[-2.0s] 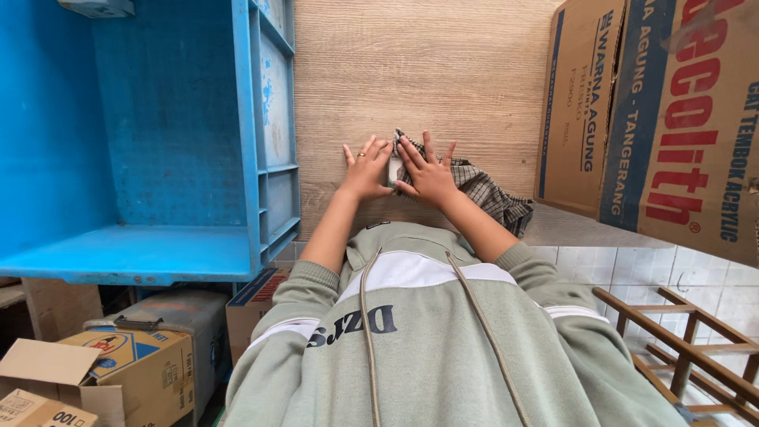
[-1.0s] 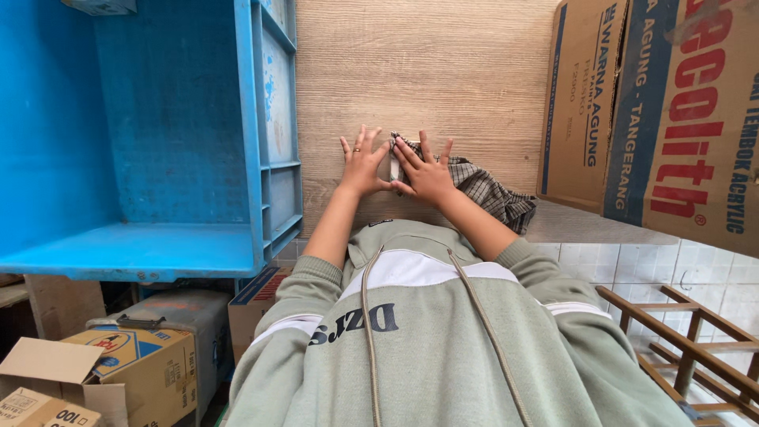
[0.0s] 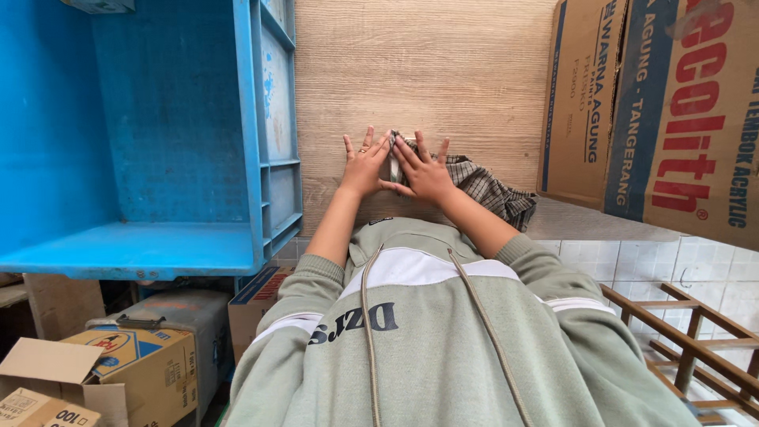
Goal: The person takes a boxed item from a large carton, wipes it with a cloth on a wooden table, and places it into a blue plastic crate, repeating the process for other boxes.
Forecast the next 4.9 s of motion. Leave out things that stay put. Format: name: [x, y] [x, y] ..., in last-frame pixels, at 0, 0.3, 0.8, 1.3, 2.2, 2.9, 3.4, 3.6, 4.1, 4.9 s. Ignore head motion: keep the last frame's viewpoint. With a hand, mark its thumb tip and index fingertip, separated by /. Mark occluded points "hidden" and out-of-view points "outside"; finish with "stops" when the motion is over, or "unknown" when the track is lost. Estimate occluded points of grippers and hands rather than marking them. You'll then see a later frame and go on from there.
small white nail box: [397, 163] [408, 159] [404, 154] [407, 152] [406, 145] [409, 145] [409, 156] [408, 148] stops
left hand: [405, 195]/[400, 135] [400, 194]/[402, 133] [410, 188]/[413, 121] [408, 187]/[417, 119] [409, 187]/[412, 110] stops
right hand: [380, 188]/[383, 142] [416, 200]/[398, 188] [432, 164]/[412, 149] [414, 188]/[391, 174] [412, 178]/[388, 162] [425, 175]/[395, 162] [425, 159]/[396, 134] [416, 170]/[390, 148] [418, 180]/[388, 164] [422, 186]/[393, 172]

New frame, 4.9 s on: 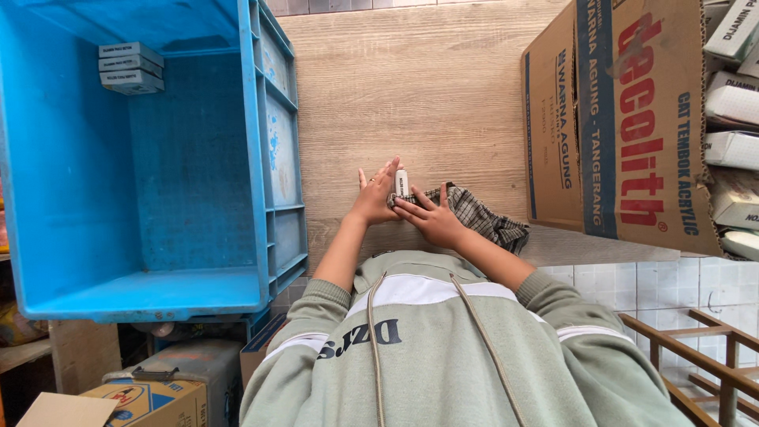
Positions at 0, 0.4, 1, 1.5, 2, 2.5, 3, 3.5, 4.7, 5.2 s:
small white nail box: [402, 186] [409, 193] [398, 200] [399, 201] [400, 201] [405, 199] [404, 197] stops
right hand: [415, 222]/[388, 210] [430, 183]/[406, 166] [417, 213]/[391, 191] [420, 206]/[389, 183] [420, 207]/[390, 188] [423, 209]/[393, 187] [424, 209]/[393, 186] [423, 214]/[395, 191] [422, 225]/[387, 213] [447, 196]/[425, 164]

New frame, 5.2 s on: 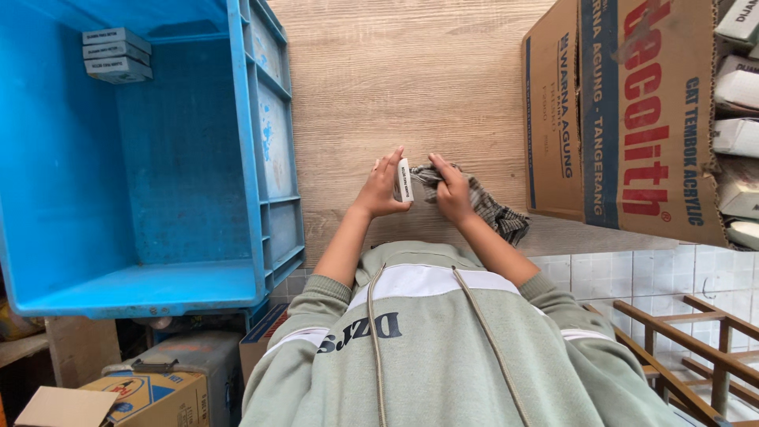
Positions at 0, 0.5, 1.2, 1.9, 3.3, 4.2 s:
right hand: [445, 183]/[423, 151] [404, 199]/[381, 176] [406, 209]/[381, 190] [411, 214]/[390, 192] [433, 203]/[409, 195] [420, 199]/[397, 171]

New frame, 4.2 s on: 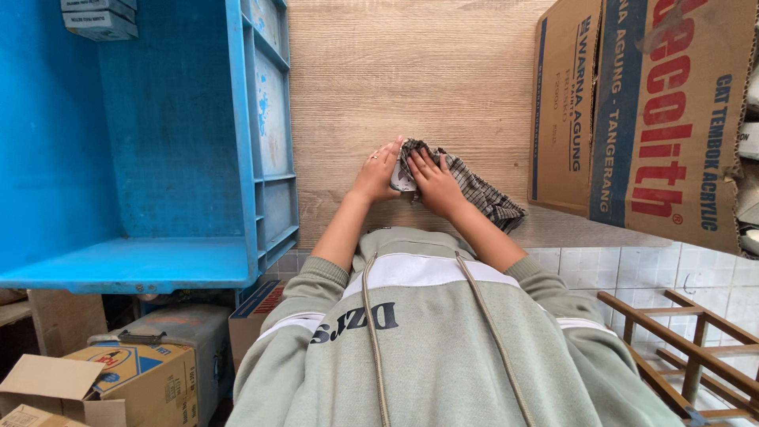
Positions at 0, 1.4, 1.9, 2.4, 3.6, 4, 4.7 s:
right hand: [421, 185]/[399, 155] [380, 190]/[371, 158] [384, 175]/[380, 158] [377, 189]/[373, 157] [424, 196]/[404, 181] [425, 173]/[397, 149] [422, 207]/[390, 188]

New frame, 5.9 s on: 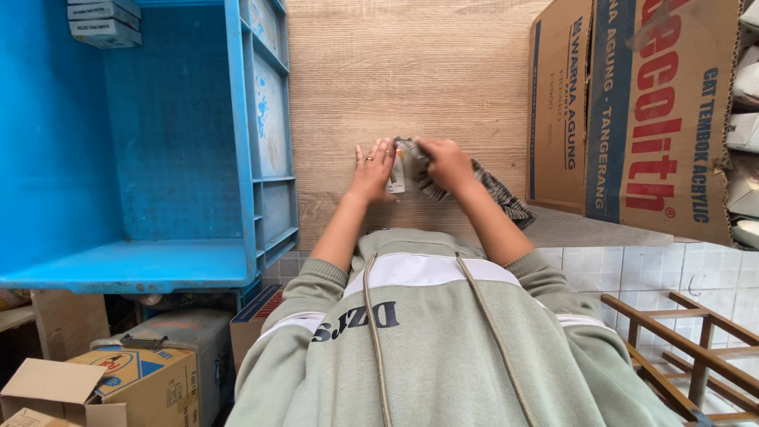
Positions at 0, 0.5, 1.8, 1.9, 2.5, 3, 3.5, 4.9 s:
small white nail box: [398, 173] [389, 161] [396, 162] [401, 160] [406, 131] [136, 96] [69, 74] [67, 49]
gray plaid cloth: [478, 180] [471, 187] [480, 187] [483, 189] [436, 190] stops
left hand: [401, 208]/[401, 137] [393, 204]/[387, 133] [424, 185]/[365, 131] [431, 181]/[366, 131] [411, 172]/[350, 138] [156, 154]/[64, 110] [80, 74]/[42, 51] [38, 30]/[49, 39]
right hand: [436, 161]/[410, 139] [410, 196]/[379, 178] [435, 208]/[426, 176] [420, 208]/[425, 169] [443, 147]/[443, 122] [194, 126]/[203, 73] [29, 31]/[97, 50] unknown

